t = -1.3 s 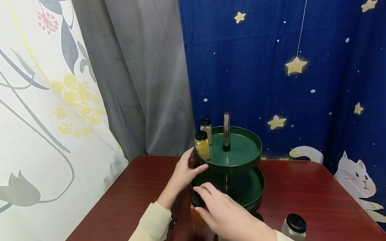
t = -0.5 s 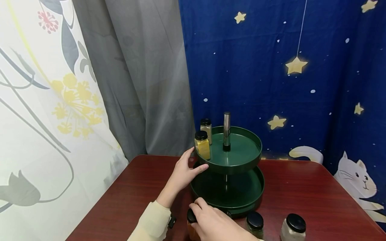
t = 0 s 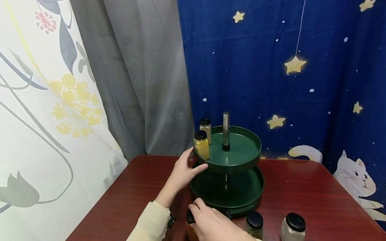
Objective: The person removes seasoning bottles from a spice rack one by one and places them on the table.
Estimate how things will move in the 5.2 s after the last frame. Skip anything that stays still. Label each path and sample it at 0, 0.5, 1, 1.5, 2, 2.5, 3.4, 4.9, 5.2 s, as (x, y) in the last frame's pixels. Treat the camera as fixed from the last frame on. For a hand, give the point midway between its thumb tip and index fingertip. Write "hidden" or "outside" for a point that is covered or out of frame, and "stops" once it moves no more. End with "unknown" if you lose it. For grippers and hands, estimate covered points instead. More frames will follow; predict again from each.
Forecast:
yellow spice jar with black lid: (202, 145) (202, 145) (202, 145) (202, 145) (202, 145) (202, 145) (202, 145) (224, 151) (219, 151)
left hand: (196, 155) (196, 155) (195, 157) (193, 159) (194, 162) (196, 165) (193, 150) (194, 160) (193, 160)
right hand: (185, 222) (183, 223) (184, 224) (187, 221) (196, 187) (212, 168) (231, 166) (220, 139) (214, 138)

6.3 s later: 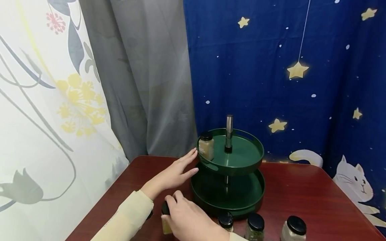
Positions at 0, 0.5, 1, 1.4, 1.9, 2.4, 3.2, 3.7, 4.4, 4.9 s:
yellow spice jar with black lid: (167, 219) (166, 227) (167, 227) (171, 225) stops
beige spice jar with black lid: (206, 146) (206, 146) (206, 146) (206, 146) (206, 146) (206, 146) (206, 146) (219, 150) (221, 150) (235, 143)
right hand: (160, 212) (161, 224) (164, 222) (169, 214) (194, 175) (221, 170) (235, 172) (215, 144) (214, 144) (226, 131)

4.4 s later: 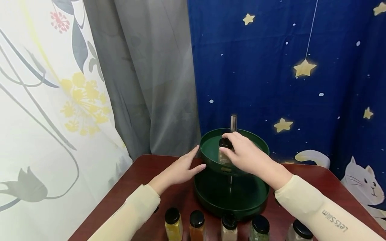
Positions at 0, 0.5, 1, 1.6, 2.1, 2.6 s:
beige spice jar with black lid: (225, 151) (234, 144) (290, 172) (323, 228) (325, 232) (327, 235)
right hand: (217, 144) (230, 131) (286, 158) (316, 225) unknown

